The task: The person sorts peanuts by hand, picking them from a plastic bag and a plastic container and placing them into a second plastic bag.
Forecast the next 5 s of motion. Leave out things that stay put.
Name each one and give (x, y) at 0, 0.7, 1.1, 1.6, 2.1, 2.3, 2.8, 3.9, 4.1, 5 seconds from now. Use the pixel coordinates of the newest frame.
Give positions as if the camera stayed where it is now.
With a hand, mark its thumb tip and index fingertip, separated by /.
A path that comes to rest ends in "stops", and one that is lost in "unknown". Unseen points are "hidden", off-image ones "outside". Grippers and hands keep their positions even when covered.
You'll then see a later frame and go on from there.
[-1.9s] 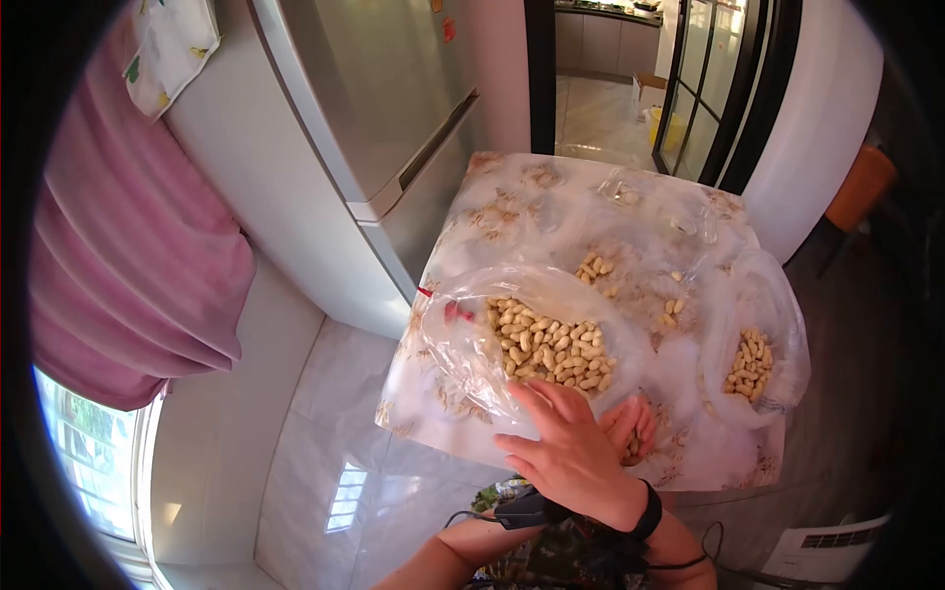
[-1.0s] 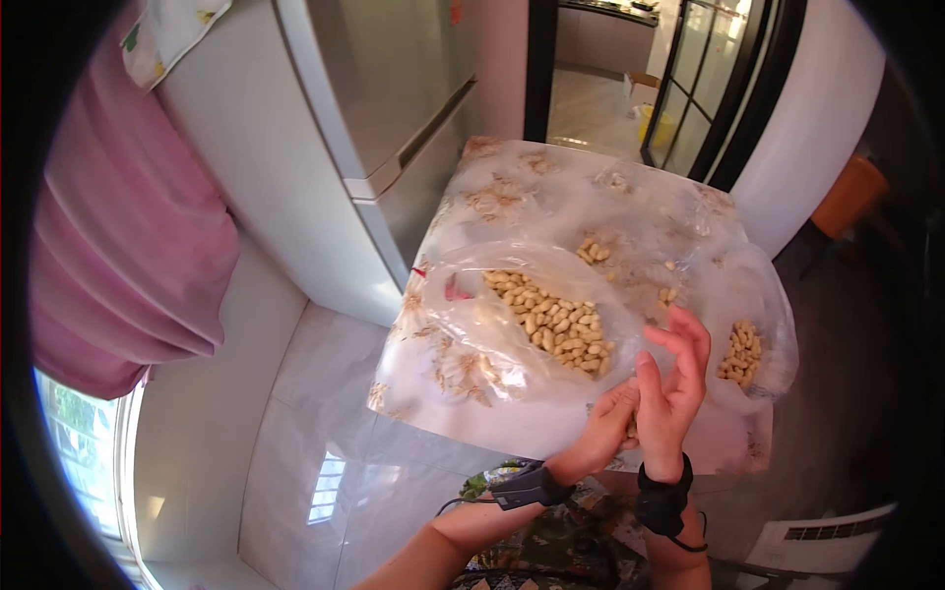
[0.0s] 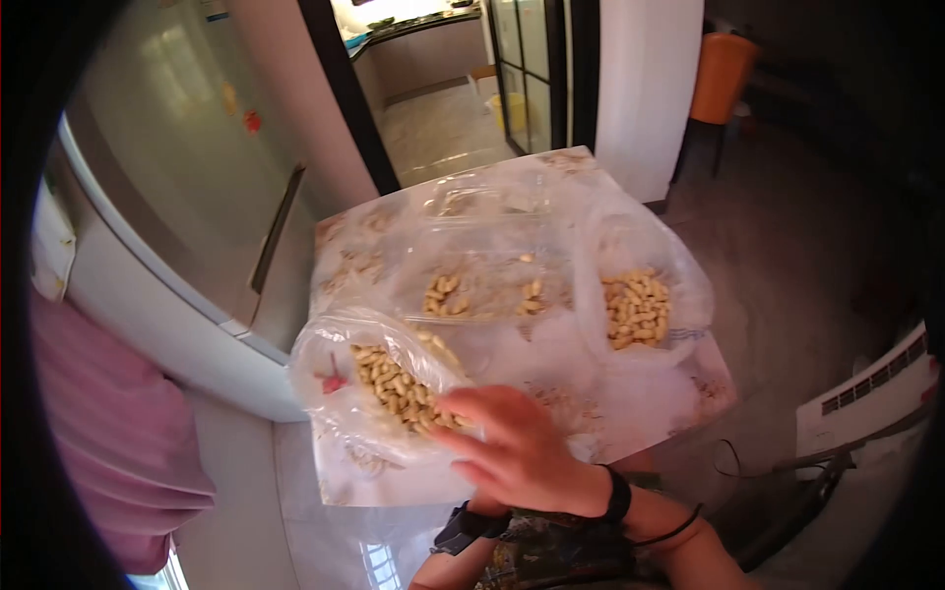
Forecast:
smaller translucent bag of peanuts: (642, 292) (642, 292) (613, 294) (606, 291) (615, 286) (618, 290) (621, 291) (620, 292) (599, 288) (631, 290)
left hand: (505, 400)/(525, 416) (511, 400)/(527, 429) (515, 400)/(528, 427) (517, 399)/(528, 428) (516, 400)/(529, 427) (513, 400)/(528, 427) (505, 405)/(524, 433) (504, 403)/(523, 433) (503, 406)/(522, 434) (497, 414)/(513, 441)
right hand: (468, 462)/(445, 426) (683, 352)/(712, 320) (610, 381)/(631, 336) (619, 388)/(620, 358) (645, 370)/(645, 356) (663, 354)/(663, 351) (645, 342)/(648, 333) (676, 334)/(683, 305) (600, 297)/(592, 270) (658, 244)/(645, 261)

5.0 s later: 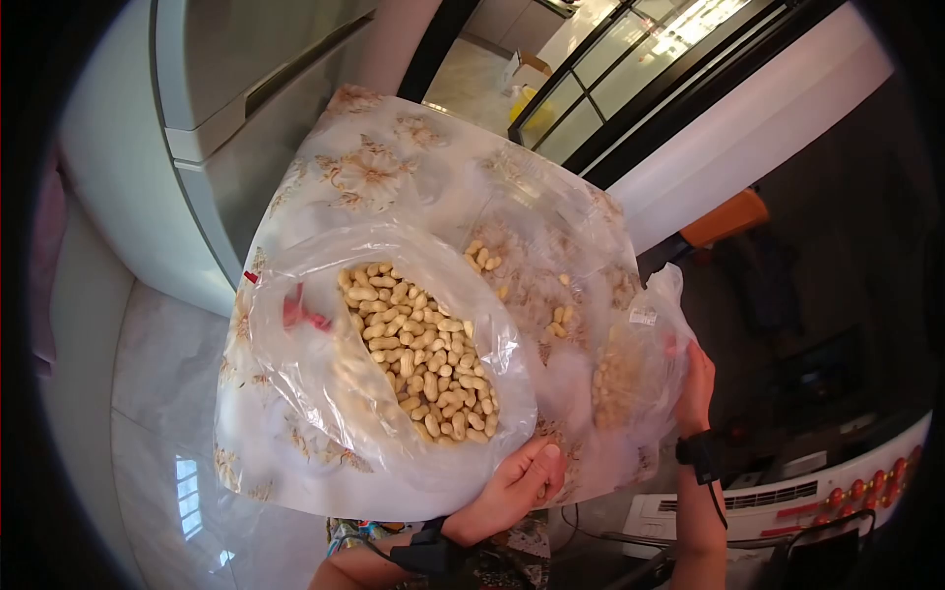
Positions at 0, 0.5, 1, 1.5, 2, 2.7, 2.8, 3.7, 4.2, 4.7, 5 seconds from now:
handful of peanuts: hidden hidden hidden hidden hidden hidden hidden hidden (547, 485) (544, 453) (545, 448)
right hand: (691, 344)/(670, 348) (691, 366)/(669, 364) (685, 378)/(665, 383) (694, 374)/(666, 375) (697, 373)/(667, 372) (694, 372)/(665, 374) (694, 372)/(664, 373) (681, 382)/(697, 360) (591, 437)/(600, 416) (587, 457)/(601, 448) (586, 478)/(601, 471)

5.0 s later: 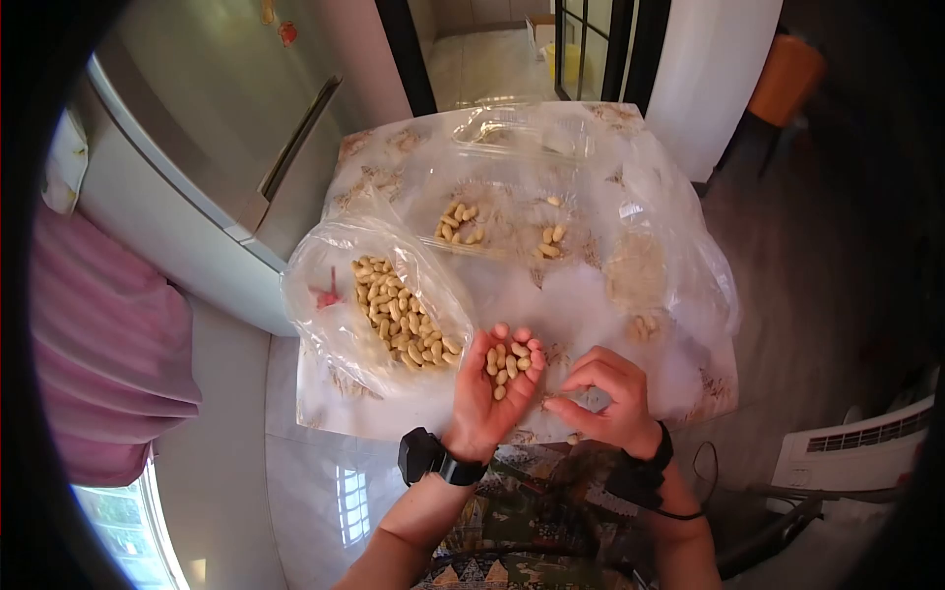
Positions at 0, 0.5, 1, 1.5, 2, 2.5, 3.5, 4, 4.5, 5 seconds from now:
smaller translucent bag of peanuts: (664, 265) (664, 265) (664, 265) (664, 265) (664, 265) (664, 265) (664, 265) (664, 250) (650, 252) (657, 262)
handful of peanuts: (506, 366) (511, 368) (513, 373) (514, 374) (513, 375) (514, 377) (513, 376) (512, 382) (594, 361) (578, 380)
single peanut in shell: hidden hidden hidden hidden hidden (588, 262) (552, 286) hidden hidden hidden
left hand: (481, 331)/(503, 332) (488, 332)/(508, 338) (490, 336)/(512, 344) (489, 337)/(511, 346) (490, 338)/(512, 349) (492, 338)/(513, 352) (490, 338)/(515, 353) (497, 341)/(516, 355) (614, 315)/(648, 319) (595, 335)/(590, 311)
right hand: (554, 400)/(572, 391) (616, 460)/(617, 470) (596, 473)/(599, 471) (579, 475)/(583, 469) (586, 490)/(588, 485) (598, 264)/(583, 260) (555, 289)/(558, 277) (666, 297)/(664, 295) (666, 347)/(669, 346) (676, 298)/(674, 292)

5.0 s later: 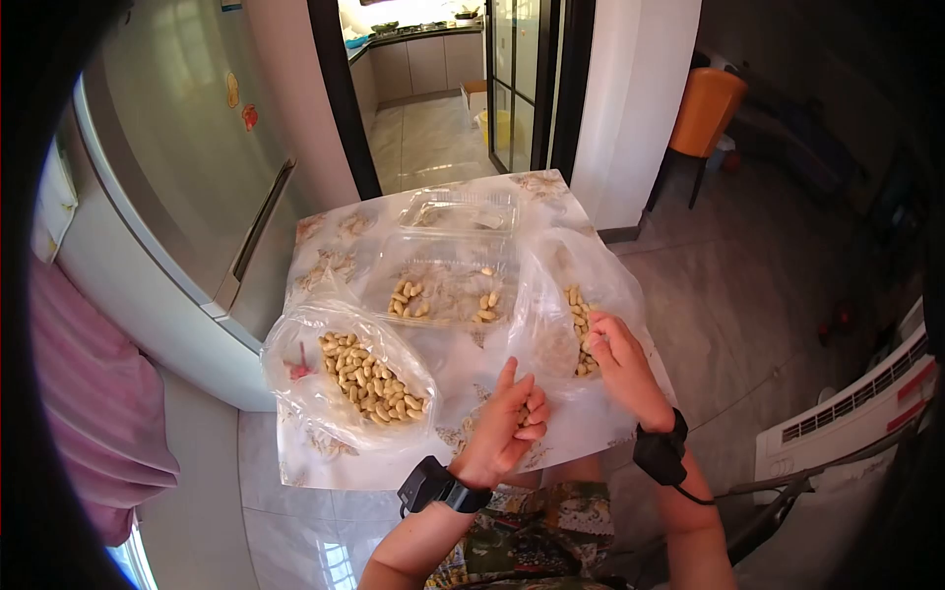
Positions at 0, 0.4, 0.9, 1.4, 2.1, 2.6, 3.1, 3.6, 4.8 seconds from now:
handful of peanuts: (523, 416) (534, 423) (518, 432) (500, 462) (465, 419) stops
left hand: (529, 377)/(525, 359) (546, 387)/(559, 375) (531, 395)/(543, 386) (516, 424)/(529, 428) (443, 390)/(468, 386) (424, 393)/(458, 373) (426, 393)/(463, 370) stops
right hand: (595, 336)/(594, 332) (552, 359)/(554, 361) (609, 345)/(615, 332) (565, 483)/(565, 469) (543, 531)/(535, 520) (477, 424)/(475, 408) (482, 418)/(483, 405) (485, 414)/(482, 401) (462, 418)/(465, 403)

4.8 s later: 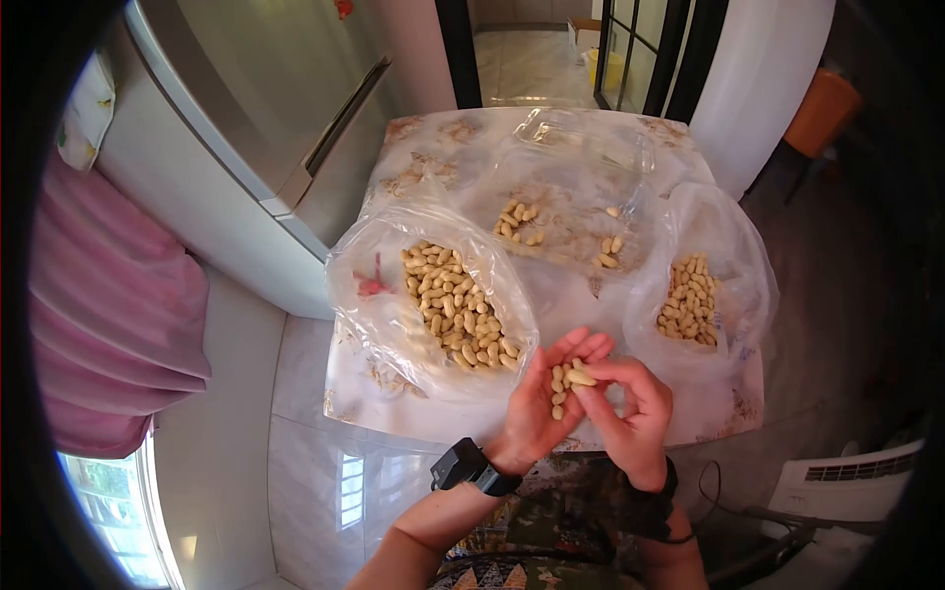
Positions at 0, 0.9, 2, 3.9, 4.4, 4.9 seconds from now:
handful of peanuts: (563, 383) (572, 380) (544, 406) (564, 403) (564, 402) (575, 384)
single peanut in shell: hidden (560, 408) (608, 377) (603, 394) (603, 393) (613, 390)
left hand: (536, 346)/(585, 329) (536, 345)/(586, 327) (543, 378)/(556, 350) (595, 395)/(598, 394) (594, 390)/(599, 389) (551, 348)/(590, 348)
right hand: (580, 387)/(590, 370) (564, 419)/(577, 404) (608, 383)/(619, 374) (598, 405)/(609, 394) (599, 403)/(610, 392) (609, 400)/(619, 388)

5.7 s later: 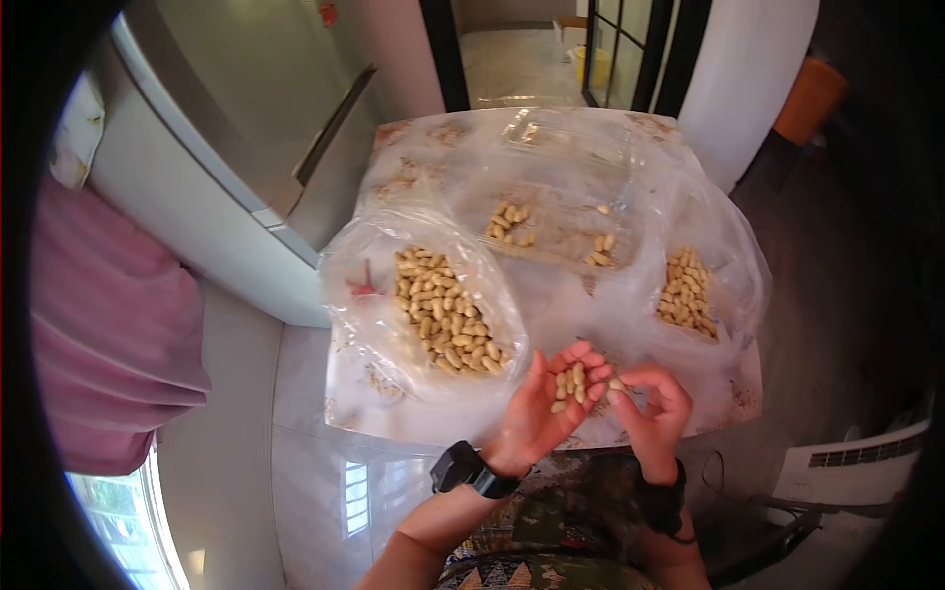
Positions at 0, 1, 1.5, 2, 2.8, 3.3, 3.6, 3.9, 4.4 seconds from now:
single peanut in shell: hidden hidden (579, 388) (581, 385) (604, 387) (612, 390) (616, 383) (615, 379) (614, 374)
left hand: (532, 350)/(585, 344) (527, 352)/(581, 345) (529, 346)/(589, 330) (527, 345)/(587, 331) (595, 381)/(605, 362) (593, 377)/(606, 385) (599, 377)/(611, 378) (602, 378)/(613, 374) (571, 354)/(606, 364)
right hand: (609, 394)/(620, 381) (576, 375)/(576, 362) (585, 395)/(597, 374) (587, 393)/(595, 380) (610, 390)/(613, 381) (608, 397)/(616, 382) (616, 388)/(621, 374) stops

